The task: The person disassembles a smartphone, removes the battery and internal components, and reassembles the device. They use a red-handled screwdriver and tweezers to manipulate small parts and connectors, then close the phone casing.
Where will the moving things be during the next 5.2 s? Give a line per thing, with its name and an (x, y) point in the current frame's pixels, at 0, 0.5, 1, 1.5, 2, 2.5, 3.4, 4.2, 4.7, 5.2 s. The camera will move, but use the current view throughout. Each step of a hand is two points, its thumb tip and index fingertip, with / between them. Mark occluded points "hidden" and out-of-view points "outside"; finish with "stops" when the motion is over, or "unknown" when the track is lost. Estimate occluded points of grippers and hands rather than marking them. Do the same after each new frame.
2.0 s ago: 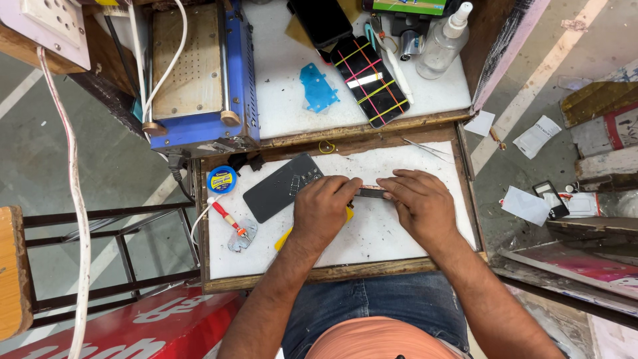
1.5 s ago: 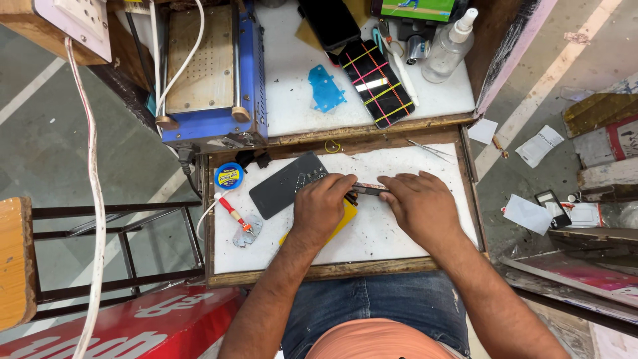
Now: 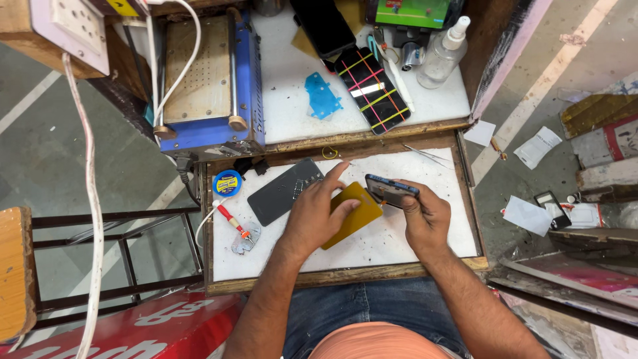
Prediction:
phone chassis frame: (392, 190) (397, 184) (400, 189) (395, 193) (384, 188) (386, 191) hidden (365, 199) (365, 201) (362, 204)
black phone display panel with yellow backing: (351, 212) (363, 206) (370, 236) (370, 236) (370, 236) (370, 236) (370, 236) (344, 239) (344, 229) (345, 228)
left hand: (357, 202)/(347, 164) (366, 227)/(363, 216) (380, 195)/(378, 172) (381, 192)/(384, 181) (372, 187)/(374, 174) (368, 189)/(376, 178) (394, 190)/(397, 184) (354, 189)/(352, 188) (356, 199)/(338, 184) (343, 199)/(324, 188)
right hand: (403, 198)/(395, 183) (414, 188)/(412, 171) (417, 196)/(407, 178) (408, 190)/(403, 180) (393, 187)/(392, 171) (393, 191)/(390, 179) (391, 199)/(389, 191) (382, 208)/(380, 192) (386, 219)/(386, 199) (393, 217)/(393, 204)

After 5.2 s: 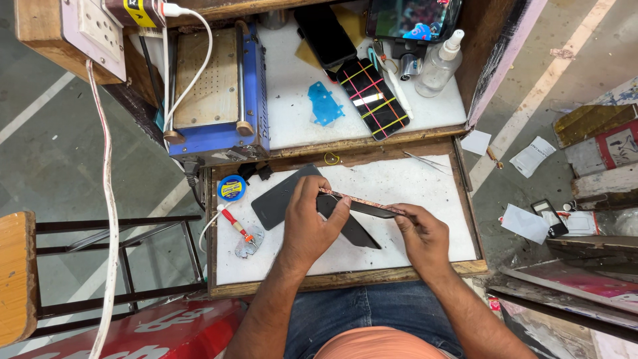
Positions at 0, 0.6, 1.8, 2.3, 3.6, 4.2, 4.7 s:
phone chassis frame: (365, 205) (394, 212) (383, 213) (378, 210) (377, 211) (380, 210) (383, 210)
black phone display panel with yellow backing: (350, 225) (386, 242) (365, 219) (359, 218) (376, 230) (379, 229) (387, 229)
left hand: (347, 200)/(329, 190) (348, 215)/(372, 218) (352, 207)/(365, 200) (345, 206)/(359, 195) (363, 233)/(368, 231) (365, 231)/(369, 230) (372, 232)/(374, 229)
right hand: (395, 219)/(394, 206) (433, 233)/(424, 208) (389, 222)/(393, 199) (388, 220)/(393, 213) (392, 214)/(399, 201) (396, 210)/(401, 197) (398, 215)/(403, 201)

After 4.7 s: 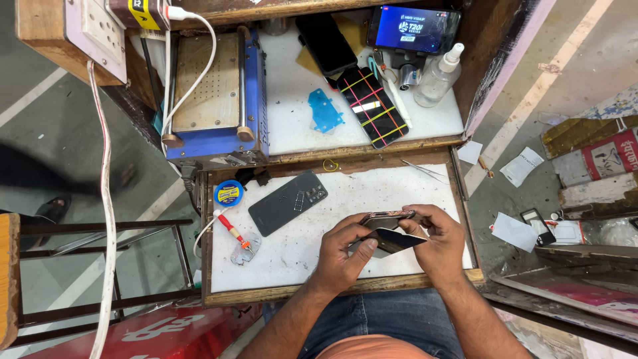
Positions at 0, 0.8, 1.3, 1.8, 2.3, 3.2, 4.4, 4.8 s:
phone chassis frame: (385, 219) (369, 207) (365, 203) (364, 202) (365, 204) (372, 216) (384, 249) (386, 248)
black phone display panel with yellow backing: (391, 239) (367, 233) (353, 222) (350, 221) (341, 210) (332, 196) (387, 214) (389, 213)
left hand: (374, 242)/(376, 238) (352, 229)/(361, 227) (336, 219)/(347, 211) (334, 218)/(343, 213) (324, 209)/(330, 199) (312, 198)/(319, 189) (367, 220)/(367, 233) (369, 219)/(364, 240)
right hand: (399, 224)/(404, 211) (383, 236)/(382, 229) (382, 240)/(383, 231) (384, 238)/(385, 229) (382, 243)/(379, 224) (377, 245)/(380, 222) (401, 238)/(386, 230) (401, 238)/(387, 231)

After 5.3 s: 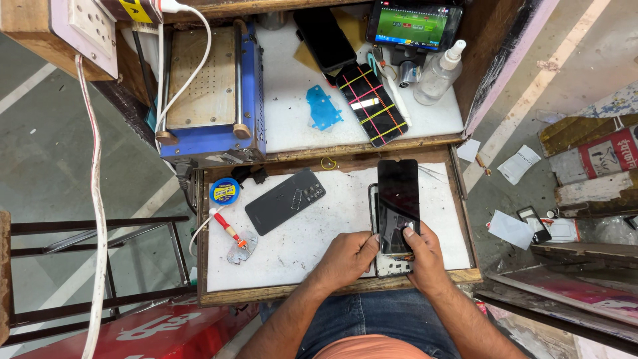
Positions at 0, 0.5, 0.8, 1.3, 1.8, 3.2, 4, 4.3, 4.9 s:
phone chassis frame: (389, 239) (396, 235) (378, 241) (376, 243) (366, 201) (355, 198) (359, 203) (355, 207) (360, 214)
black phone display panel with yellow backing: (399, 205) (407, 202) (374, 221) (356, 239) (346, 205) (345, 214) (345, 217) (337, 220) (349, 228)
left hand: (380, 238)/(374, 260) (384, 249)/(375, 266) (347, 218)/(352, 207) (333, 218)/(337, 227) (310, 207)/(323, 207) (307, 219)/(320, 217) (305, 218)/(317, 214) (298, 216)/(309, 211) (311, 222)/(322, 213)
right hand: (407, 231)/(396, 229) (411, 228)/(401, 223) (388, 245)/(377, 244) (381, 254)/(371, 249) (416, 213)/(399, 186) (386, 224)/(380, 208) (375, 236)/(376, 212) (395, 232)/(380, 214) (396, 224)/(388, 220)

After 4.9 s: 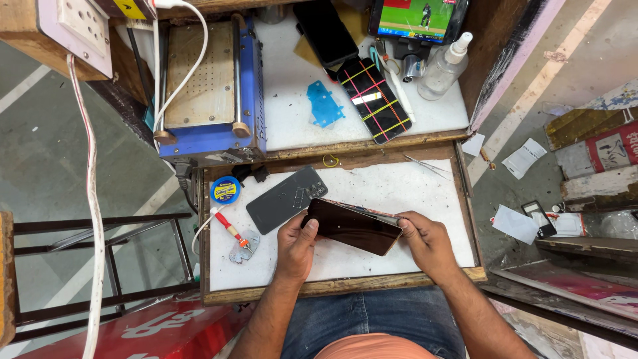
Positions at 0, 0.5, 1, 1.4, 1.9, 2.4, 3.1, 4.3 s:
phone chassis frame: (363, 212) (358, 214) (358, 216) (356, 218) (356, 217) (363, 215) (376, 212) (359, 215)
black phone display panel with yellow backing: (352, 227) (351, 230) (354, 233) (353, 235) (354, 235) (367, 236) (376, 224) (356, 217)
left hand: (313, 222)/(324, 213) (315, 225)/(324, 214) (318, 229)/(327, 216) (320, 232)/(329, 222) (322, 232)/(331, 223) (346, 238)/(349, 230) (376, 242)/(373, 229) (359, 248)/(350, 203)
right hand: (399, 222)/(392, 219) (388, 222)/(386, 215) (388, 227)/(385, 220) (382, 226)/(381, 219) (386, 227)/(385, 221) (380, 220)/(376, 209) (393, 212)/(391, 202) (390, 219)/(394, 202)

